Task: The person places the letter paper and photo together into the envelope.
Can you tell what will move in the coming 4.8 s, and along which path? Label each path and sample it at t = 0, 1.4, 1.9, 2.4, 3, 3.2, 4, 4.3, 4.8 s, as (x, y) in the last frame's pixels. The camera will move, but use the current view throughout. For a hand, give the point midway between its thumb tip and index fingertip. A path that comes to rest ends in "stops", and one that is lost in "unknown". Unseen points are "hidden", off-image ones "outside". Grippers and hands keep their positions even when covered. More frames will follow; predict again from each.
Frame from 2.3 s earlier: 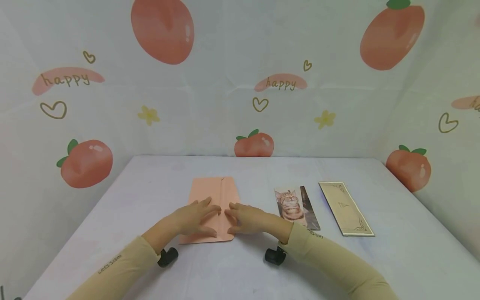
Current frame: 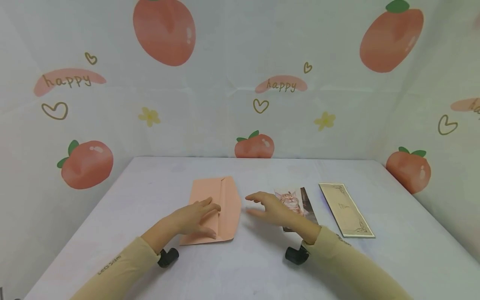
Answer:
cat photo: (295, 206) (295, 206) (296, 209) (296, 208) (296, 208) (295, 207) (292, 202) (292, 199) (289, 196)
right hand: (245, 206) (309, 201) (308, 206) (308, 207) (309, 202) (310, 202) (306, 194) (304, 192) (302, 189)

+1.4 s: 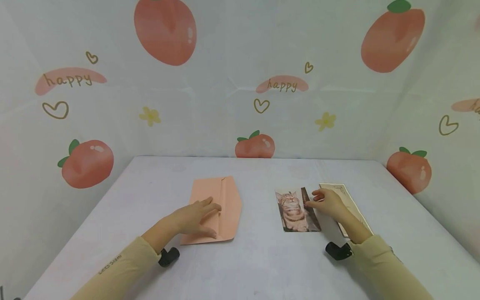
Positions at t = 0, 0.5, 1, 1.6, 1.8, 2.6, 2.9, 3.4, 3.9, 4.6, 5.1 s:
cat photo: (297, 208) (297, 209) (297, 208) (296, 208) (296, 207) (293, 202) (292, 198) (290, 196) (285, 195) (278, 194) (274, 194)
right hand: (309, 201) (308, 206) (309, 207) (309, 202) (310, 202) (307, 194) (305, 192) (302, 189) (297, 188) (289, 186) (286, 185)

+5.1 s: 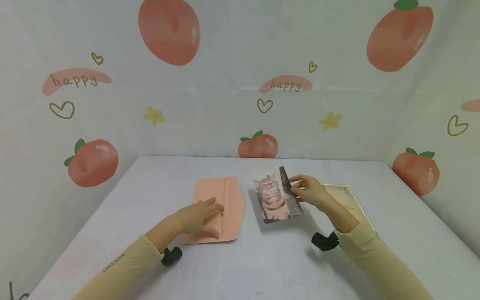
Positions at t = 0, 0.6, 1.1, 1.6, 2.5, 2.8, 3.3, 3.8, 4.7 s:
cat photo: (277, 195) (272, 195) (267, 195) (262, 195) (254, 197) (252, 198) (249, 200) (246, 201) (242, 204)
right hand: (289, 186) (284, 185) (279, 185) (274, 186) (265, 187) (263, 188) (260, 190) (258, 192) (253, 194)

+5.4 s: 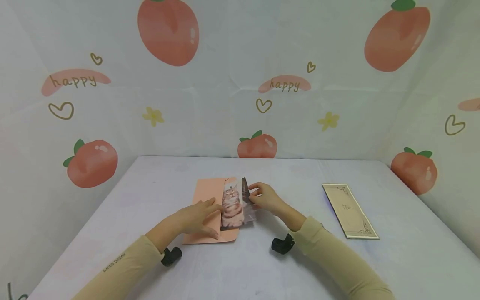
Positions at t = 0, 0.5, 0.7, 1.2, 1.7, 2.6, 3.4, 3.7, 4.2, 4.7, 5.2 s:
cat photo: (236, 204) (233, 204) (232, 204) (231, 205) (230, 205) (228, 205) (227, 205) stops
right hand: (247, 194) (243, 195) (243, 196) (239, 196) (236, 197) (231, 199) (228, 200) (227, 201) (225, 201) stops

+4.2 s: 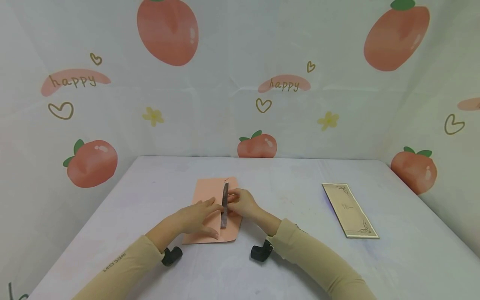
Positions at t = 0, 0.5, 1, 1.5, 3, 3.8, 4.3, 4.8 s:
right hand: (224, 201) (222, 201) (222, 201) (222, 201) (270, 194) (326, 187) (350, 193) (354, 201)

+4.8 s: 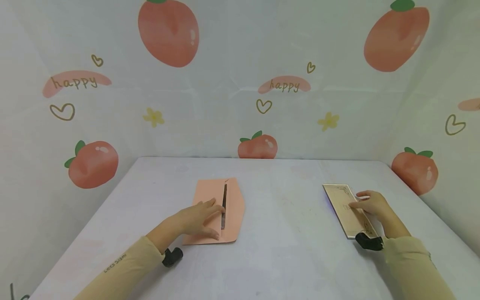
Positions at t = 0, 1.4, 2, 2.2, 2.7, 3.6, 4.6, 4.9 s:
cream letter paper with ornate border: (349, 210) hidden (347, 203) (346, 201) (340, 197) (330, 193) (317, 195) (312, 196)

